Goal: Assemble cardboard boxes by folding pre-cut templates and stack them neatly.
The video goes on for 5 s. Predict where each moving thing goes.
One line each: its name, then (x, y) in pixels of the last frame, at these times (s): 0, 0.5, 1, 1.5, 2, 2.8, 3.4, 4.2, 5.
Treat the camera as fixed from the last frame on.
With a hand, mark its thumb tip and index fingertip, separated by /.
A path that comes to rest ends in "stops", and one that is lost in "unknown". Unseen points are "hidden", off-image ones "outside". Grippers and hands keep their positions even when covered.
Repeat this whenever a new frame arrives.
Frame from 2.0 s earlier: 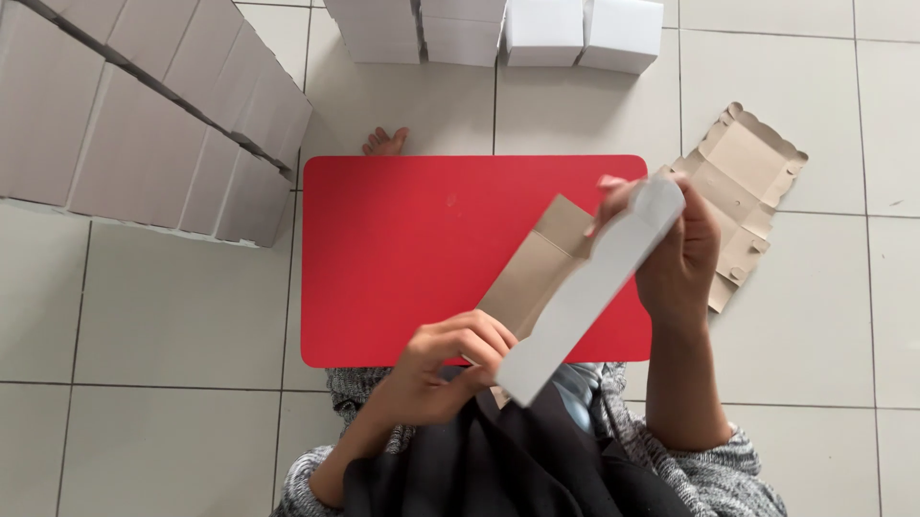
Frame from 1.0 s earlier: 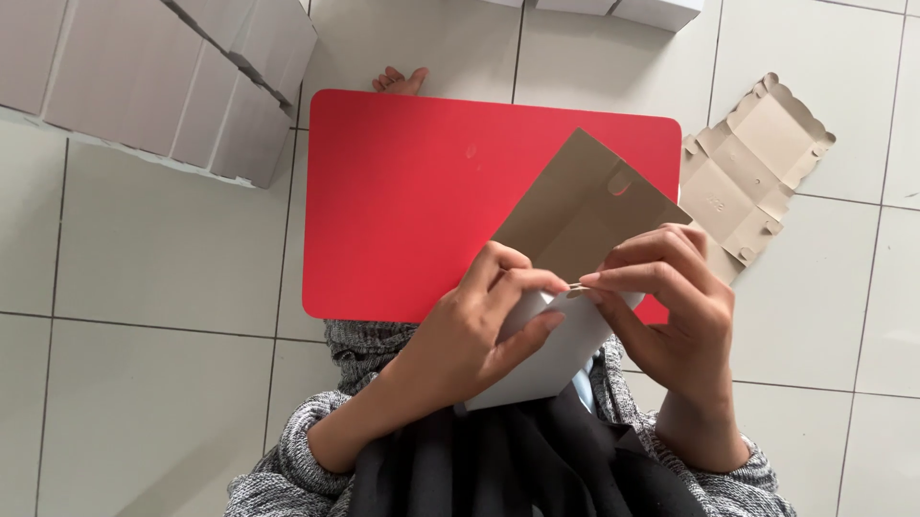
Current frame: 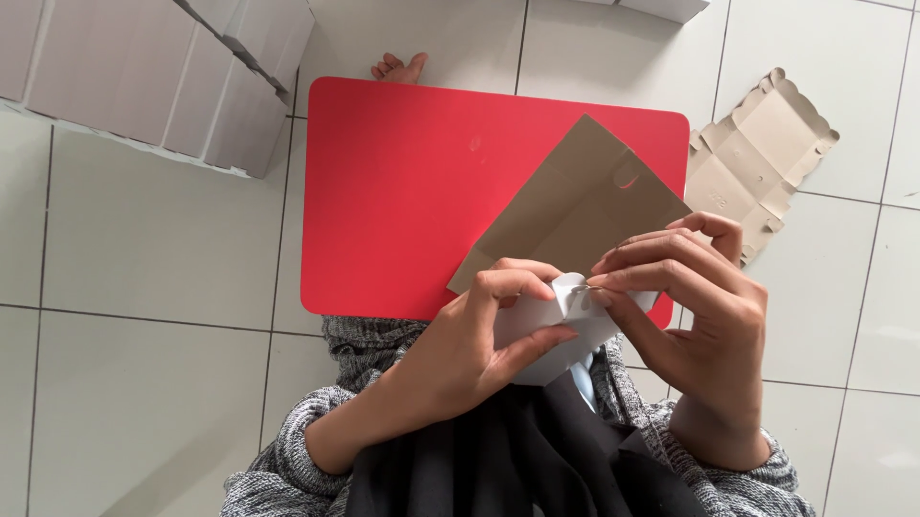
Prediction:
white cardboard box with brown interior: (575, 247) (565, 237) (559, 230) (544, 204) (544, 202) (531, 238) (526, 185) (559, 177) (549, 172)
left hand: (560, 338)/(541, 292) (547, 334)/(525, 289) (538, 332)/(518, 289) (537, 328)/(521, 286) (537, 324)/(525, 281) (552, 342)/(551, 278) (399, 294)/(435, 251) (480, 180)/(489, 162) (526, 249)/(551, 231)
right hand: (592, 279)/(600, 296) (579, 272)/(589, 283) (570, 284)/(580, 291) (576, 265)/(582, 278) (574, 263)/(583, 275) (606, 327)/(604, 269) (640, 217)/(667, 180) (585, 269)/(584, 258) (670, 226)/(720, 200)

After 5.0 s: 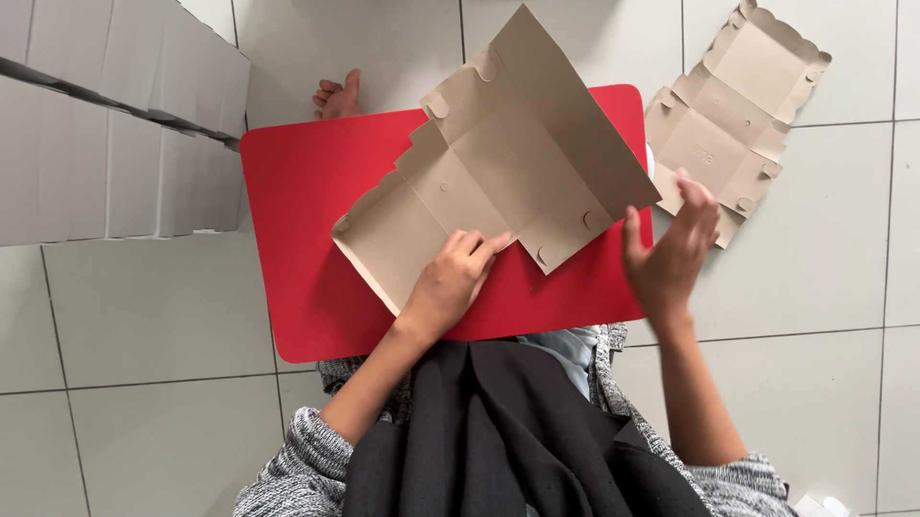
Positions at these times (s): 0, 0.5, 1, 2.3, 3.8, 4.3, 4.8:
white cardboard box with brown interior: (496, 180) (489, 173) (442, 200) (404, 204) (378, 203) (379, 216) (388, 192)
left hand: (489, 263)/(510, 240) (492, 270)/(525, 236) (491, 305)/(505, 238) (472, 264)/(473, 256) (461, 254)/(460, 237) (461, 273)/(454, 247) (470, 268)/(469, 275)
right hand: (633, 211)/(676, 178) (642, 167)/(655, 132) (508, 281)/(514, 248) (496, 260)/(505, 271) (486, 257)/(485, 256) (472, 266)/(475, 267) (585, 245)/(536, 200)

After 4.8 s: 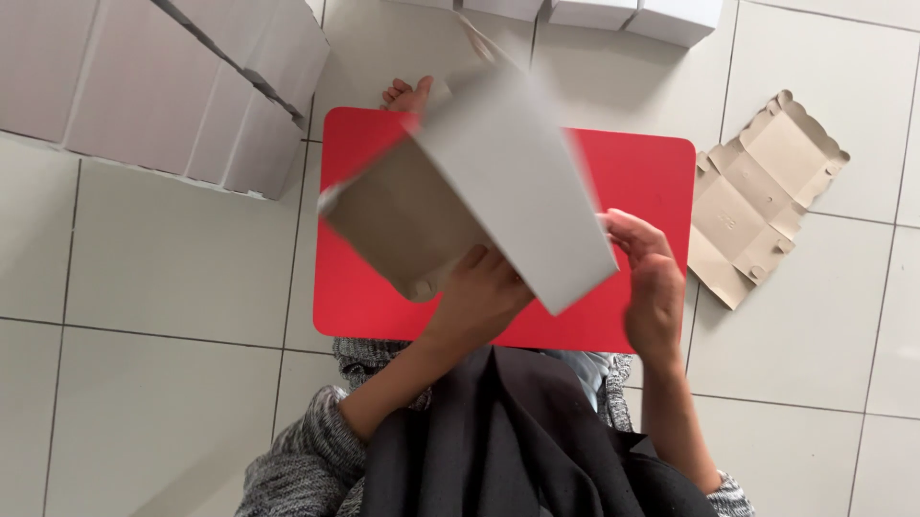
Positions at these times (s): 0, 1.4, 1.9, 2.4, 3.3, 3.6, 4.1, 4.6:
white cardboard box with brown interior: (467, 187) (523, 245) (504, 259) (494, 257) (495, 251) (503, 243) (507, 246) (507, 237)
left hand: (529, 271)/(526, 278) (564, 248)/(572, 238) (535, 242)/(541, 230) (530, 240)/(537, 237) (525, 257)/(530, 247) (546, 286)/(544, 254) (541, 269)/(540, 275) (532, 258)/(536, 263)
right hand: (664, 262)/(612, 218) (631, 255)/(620, 213) (532, 263)/(548, 232) (543, 242)/(541, 238) (526, 251)/(525, 247) (532, 255)/(533, 220) (534, 259)/(541, 229) (568, 262)/(573, 266)

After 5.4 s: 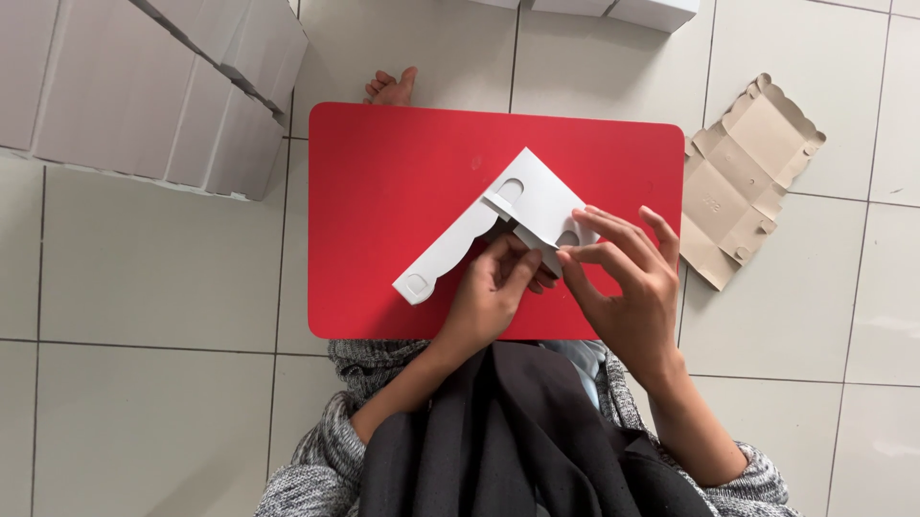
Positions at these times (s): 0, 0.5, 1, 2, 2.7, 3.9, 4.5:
white cardboard box with brown interior: (503, 223) (480, 223) (512, 230) (497, 250) (543, 231) outside outside
left hand: (540, 256)/(541, 258) (528, 244)/(529, 239) (371, 235)/(369, 168) (470, 232)/(500, 226) (560, 295)/(577, 216) outside (557, 23)/outside
right hand: (559, 252)/(568, 262) (518, 290)/(521, 272) (607, 223)/(616, 196) (521, 313)/(504, 275) (591, 252)/(623, 213) outside outside

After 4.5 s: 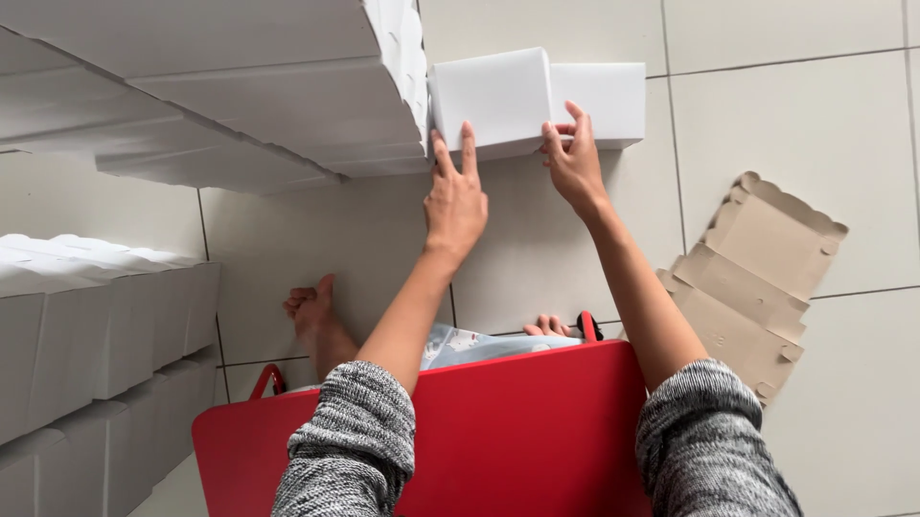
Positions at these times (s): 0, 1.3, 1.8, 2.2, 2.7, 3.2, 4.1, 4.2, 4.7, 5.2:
white cardboard box with brown interior: (492, 103) (484, 135) stops
brown and white box template with small round hole: (745, 290) (722, 316) outside (478, 458) (458, 405) (461, 417) (461, 448) (462, 455) (469, 439) (464, 430)
left hand: (476, 194)/(466, 124) (613, 417)/(634, 369) (734, 396)/(761, 358) (431, 413)/(432, 366) outside outside outside outside (442, 494)/(393, 468) (425, 474)/(420, 455)
right hand: (547, 124)/(567, 103) (809, 373)/(798, 355) outside outside outside/(466, 514) outside outside outside (494, 493)/(499, 472) (494, 419)/(479, 382)

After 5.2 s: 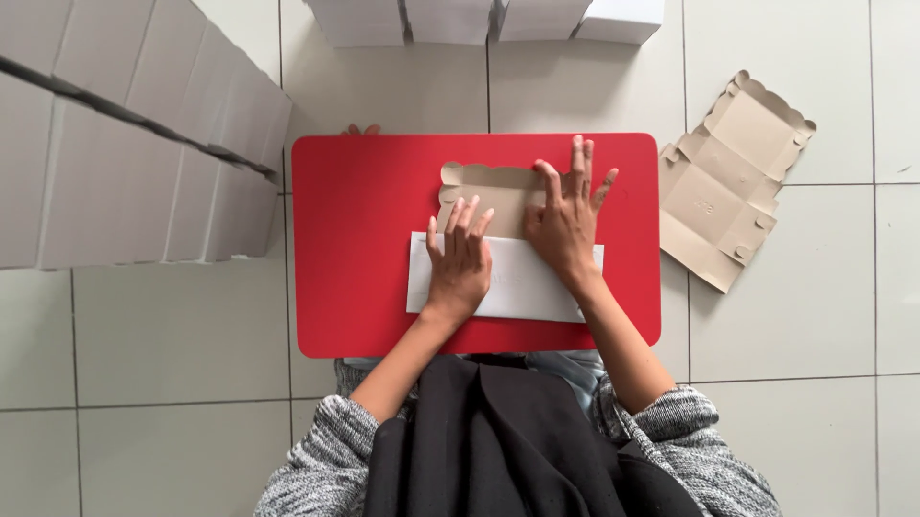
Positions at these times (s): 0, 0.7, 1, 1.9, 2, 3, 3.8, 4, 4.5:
brown and white box template with small round hole: (506, 247) (508, 262) (502, 255) (514, 227) (513, 228) (474, 215) (483, 246) (473, 240) (492, 201)
left hand: (485, 243)/(489, 210) (503, 242)/(507, 202) (474, 207)/(485, 186) (557, 252)/(542, 258) (544, 253)/(531, 260) (525, 285)/(532, 260) (446, 329)/(447, 342) (435, 337)/(433, 346) (496, 284)/(511, 254)
right hand: (543, 208)/(539, 162) (513, 238)/(511, 203) (551, 229)/(551, 193) (575, 251)/(579, 264) (563, 265)/(563, 266) (533, 265)/(552, 278) (589, 172)/(572, 111) (579, 172)/(565, 175) (532, 258)/(542, 258)

